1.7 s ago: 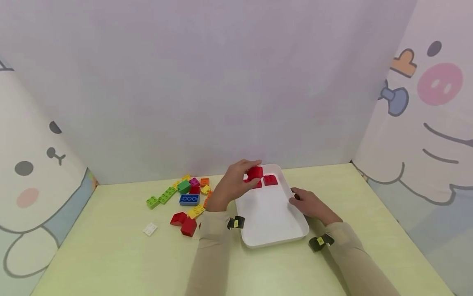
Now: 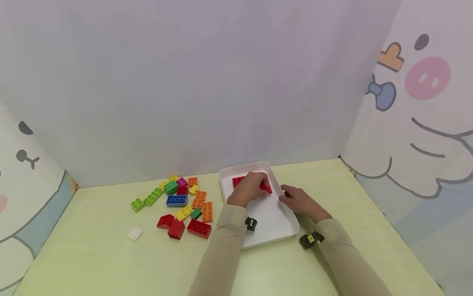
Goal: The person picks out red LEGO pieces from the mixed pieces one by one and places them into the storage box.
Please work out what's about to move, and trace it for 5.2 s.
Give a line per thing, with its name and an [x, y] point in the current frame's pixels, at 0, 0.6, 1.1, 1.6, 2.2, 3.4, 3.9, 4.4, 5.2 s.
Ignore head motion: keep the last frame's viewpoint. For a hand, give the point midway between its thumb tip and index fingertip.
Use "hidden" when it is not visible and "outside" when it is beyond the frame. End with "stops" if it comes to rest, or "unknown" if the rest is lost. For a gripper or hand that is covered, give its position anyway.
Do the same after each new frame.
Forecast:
left hand: [271, 190] [273, 192] [274, 173] [252, 168] [223, 170] [185, 176] [178, 195] [179, 200] [177, 221]

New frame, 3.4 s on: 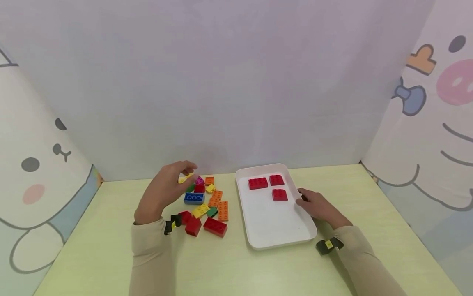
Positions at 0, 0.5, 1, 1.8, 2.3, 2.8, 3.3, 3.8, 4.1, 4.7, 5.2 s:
red curved LEGO brick: [185, 217] [185, 217] [185, 217] [185, 217] [183, 217] [179, 201] [186, 190] [199, 180] [202, 179] [217, 175] [220, 178]
left hand: [204, 175] [196, 193] [197, 198] [193, 218] [192, 219] [188, 205] [194, 193] [208, 184] [209, 183] [224, 176] [225, 179]

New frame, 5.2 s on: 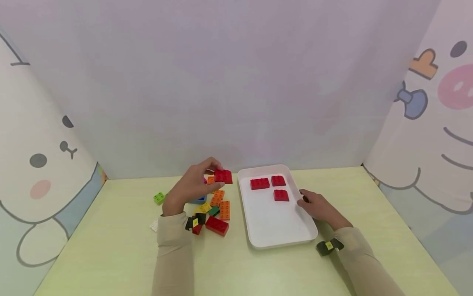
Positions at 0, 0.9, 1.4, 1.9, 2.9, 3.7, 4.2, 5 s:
red curved LEGO brick: [223, 177] [243, 178] [261, 183] [274, 177] [263, 195] stops
left hand: [228, 178] [252, 180] [270, 184] [282, 178] [271, 197] [273, 194] [267, 177] [228, 166]

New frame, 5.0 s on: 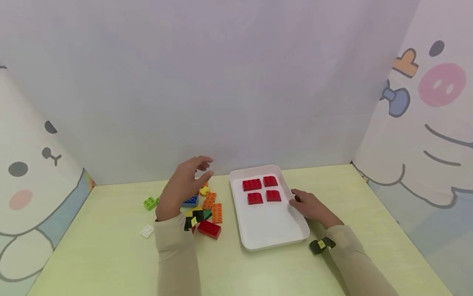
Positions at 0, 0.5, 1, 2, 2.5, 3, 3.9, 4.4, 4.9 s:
small square red LEGO brick: [194, 191] [194, 191] [194, 191] [194, 191] [196, 186] [198, 187] [194, 174] [212, 171] [222, 173]
left hand: [220, 168] [206, 166] [198, 170] [203, 186] [207, 189] [207, 193] [205, 177] [223, 170] [232, 176]

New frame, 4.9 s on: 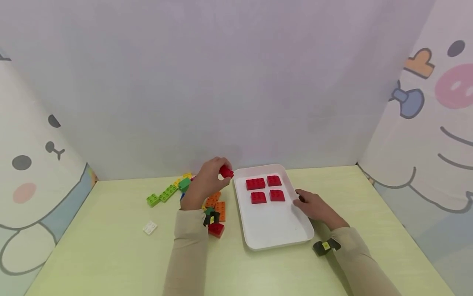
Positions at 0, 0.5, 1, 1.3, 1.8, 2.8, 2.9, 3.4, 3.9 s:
small square red LEGO brick: [226, 172] [244, 177] [254, 179] [265, 179] [277, 185] [283, 203] [283, 203] [283, 207] [284, 209]
left hand: [236, 175] [252, 180] [263, 184] [273, 185] [286, 187] [293, 203] [293, 204] [290, 212] [291, 214]

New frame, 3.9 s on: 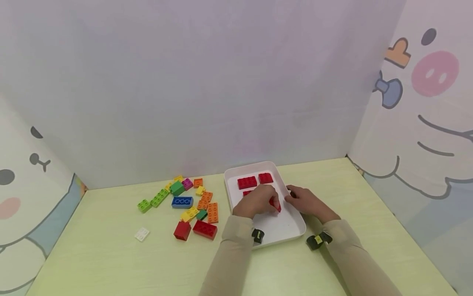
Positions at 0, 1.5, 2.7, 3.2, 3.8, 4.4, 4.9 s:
tall red LEGO brick: [183, 230] [183, 230] [183, 230] [183, 230] [183, 230] [181, 229] [192, 194]
left hand: [282, 210] [259, 182] [201, 200] [198, 207] [194, 227] [190, 227] [198, 195]

